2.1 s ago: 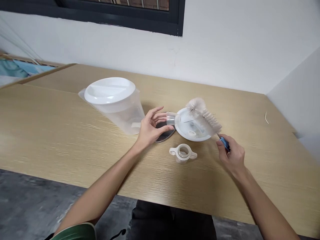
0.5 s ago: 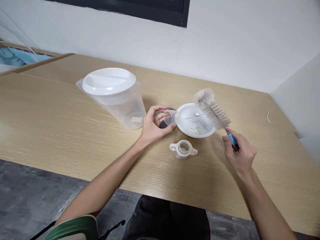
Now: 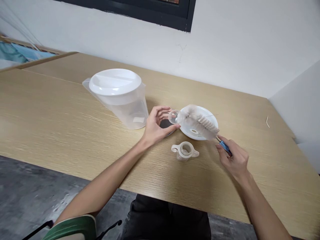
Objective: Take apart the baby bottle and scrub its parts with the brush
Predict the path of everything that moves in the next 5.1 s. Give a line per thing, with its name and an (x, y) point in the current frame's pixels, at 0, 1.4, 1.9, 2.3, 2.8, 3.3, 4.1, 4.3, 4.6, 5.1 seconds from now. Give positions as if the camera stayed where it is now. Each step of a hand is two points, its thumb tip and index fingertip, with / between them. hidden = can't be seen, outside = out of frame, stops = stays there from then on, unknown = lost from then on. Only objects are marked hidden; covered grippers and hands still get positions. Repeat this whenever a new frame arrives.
bottle brush with blue handle: (206, 129) (216, 125) (221, 122) (215, 125) (216, 126) (220, 123) (211, 128) stops
left hand: (181, 128)/(168, 109) (180, 128)/(174, 109) (181, 128)/(178, 111) (181, 130)/(176, 113) (180, 127)/(176, 116) (180, 127)/(174, 114) (180, 129)/(177, 113) (180, 128)/(178, 111) (180, 127)/(174, 108) (179, 127)/(172, 110)
right hand: (218, 145)/(218, 137) (222, 144)/(223, 137) (226, 141)/(227, 134) (222, 141)/(222, 134) (222, 143)/(223, 136) (225, 141)/(226, 135) (218, 144)/(218, 138) (218, 144)/(218, 138) (217, 144)/(217, 138) (217, 145)/(215, 138)

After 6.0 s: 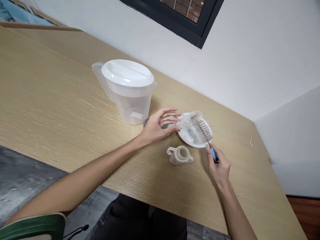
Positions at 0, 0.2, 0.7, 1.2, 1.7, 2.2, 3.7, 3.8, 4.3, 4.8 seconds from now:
bottle brush with blue handle: (206, 135) (211, 135) (207, 137) (210, 135) (211, 135) (213, 134) (206, 135) (207, 136) (209, 135) (206, 138)
clear plastic bottle cap: (182, 122) (183, 123) (183, 122) (183, 124) (182, 126) (182, 123) (175, 114) (175, 115) (176, 118) (177, 122)
left hand: (180, 132)/(176, 112) (181, 134)/(178, 114) (181, 132)/(181, 116) (181, 134)/(180, 116) (180, 136)/(178, 113) (181, 134)/(180, 118) (169, 108)/(177, 123) (170, 108)/(177, 122) (176, 125)/(172, 115) (177, 131)/(175, 114)
right hand: (208, 152)/(209, 145) (213, 153)/(214, 148) (210, 154)/(211, 148) (213, 153)/(214, 146) (214, 152)/(214, 145) (215, 152)/(216, 146) (212, 153)/(214, 145) (213, 155)/(214, 147) (212, 153)/(215, 146) (211, 153)/(212, 146)

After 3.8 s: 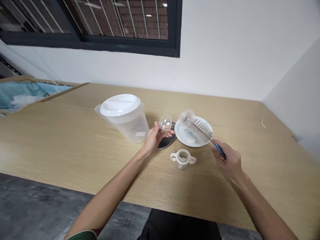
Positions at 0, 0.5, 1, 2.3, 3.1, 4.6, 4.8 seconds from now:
bottle brush with blue handle: (203, 133) (205, 132) (204, 134) (197, 138) (200, 137) stops
clear plastic bottle cap: (166, 123) (169, 125) (171, 129) (171, 128) (170, 131) (174, 131) (174, 130)
left hand: (157, 120)/(171, 128) (170, 132)/(166, 124) (172, 137)/(168, 122) (168, 129)/(170, 123) (175, 139)/(172, 125) (175, 139)/(167, 122) (175, 138)/(167, 122)

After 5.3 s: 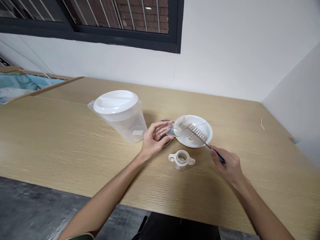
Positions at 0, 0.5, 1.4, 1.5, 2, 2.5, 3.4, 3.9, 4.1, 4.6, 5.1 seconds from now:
bottle brush with blue handle: (200, 138) (197, 141) (201, 135) (206, 133) (207, 133) (213, 130) (206, 133) stops
clear plastic bottle cap: (174, 131) (169, 126) (169, 128) (169, 128) (170, 130) (170, 130) (173, 130) (174, 132) (174, 134) (173, 132) (171, 131)
left hand: (173, 139)/(167, 124) (168, 131)/(164, 122) (168, 132)/(167, 125) (171, 135)/(168, 122) (174, 138)/(168, 125) (174, 141)/(168, 122) (173, 135)/(166, 122) (176, 141)/(168, 122) (177, 143)/(168, 123) (177, 141)/(167, 124) (176, 139)/(165, 122)
right hand: (212, 152)/(209, 147) (210, 155)/(206, 147) (212, 150)/(210, 145) (215, 150)/(214, 144) (216, 150)/(215, 144) (222, 148)/(221, 141) (214, 148)/(214, 143) (216, 147)/(216, 144) (217, 152)/(216, 150) (217, 151)/(216, 148) (216, 152)/(216, 146)

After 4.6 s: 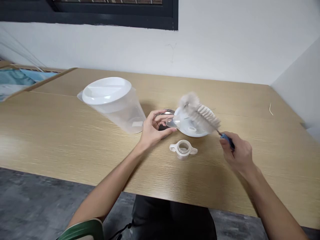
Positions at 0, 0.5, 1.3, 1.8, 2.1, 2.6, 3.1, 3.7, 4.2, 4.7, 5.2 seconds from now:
bottle brush with blue handle: (209, 122) (210, 121) (202, 124) (208, 121) (199, 129) (197, 135) (198, 133) (198, 136) (198, 135) (197, 134) (195, 138)
clear plastic bottle cap: (173, 121) (170, 120) (170, 119) (170, 118) (168, 117) (173, 127) (171, 124) (173, 125) (172, 127) stops
left hand: (177, 131)/(166, 113) (175, 128)/(163, 111) (175, 129)/(164, 112) (174, 127)/(165, 112) (169, 123)/(164, 111) (174, 136)/(175, 121) (173, 131)/(172, 117) (174, 133)/(175, 119) (175, 135)/(176, 120) (173, 131)/(173, 119) (174, 137)/(175, 121)
right hand: (220, 140)/(219, 136) (219, 140)/(219, 134) (216, 141)/(214, 136) (218, 137)/(219, 134) (214, 141)/(213, 138) (212, 145)/(209, 141) (211, 144)/(215, 142) (210, 144)/(213, 141) (211, 143)/(213, 146) (211, 146)/(217, 142) (210, 143)/(216, 156)

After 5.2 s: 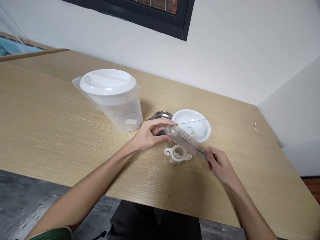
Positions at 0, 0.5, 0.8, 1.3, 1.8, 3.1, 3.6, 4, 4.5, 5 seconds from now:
bottle brush with blue handle: (191, 145) (193, 144) (196, 142) (213, 128) (215, 129) (222, 124) (217, 125) (207, 127) (201, 132) (201, 132)
clear plastic bottle cap: (171, 131) (170, 130) (167, 124) (163, 123) (160, 124) (153, 126) hidden hidden hidden hidden
white bottle screw ring: (188, 136) (188, 136) (188, 136) (188, 136) (188, 136) (191, 132) (186, 121) (173, 119) (173, 122) (172, 125)
left hand: (173, 141)/(176, 126) (171, 137)/(175, 122) (167, 129)/(170, 114) (163, 124)/(162, 117) (161, 125)/(159, 120) (192, 138)/(186, 134) (188, 125)/(183, 116) (170, 120)/(172, 119) (172, 125)/(169, 116) (172, 129)/(170, 118)
right hand: (205, 151)/(208, 164) (205, 154)/(205, 157) (208, 150)/(210, 161) (220, 142)/(218, 154) (222, 141)/(220, 152) (229, 137)/(226, 146) (223, 138)/(218, 141) (216, 142)/(212, 141) (208, 147)/(210, 142) (210, 146)/(211, 143)

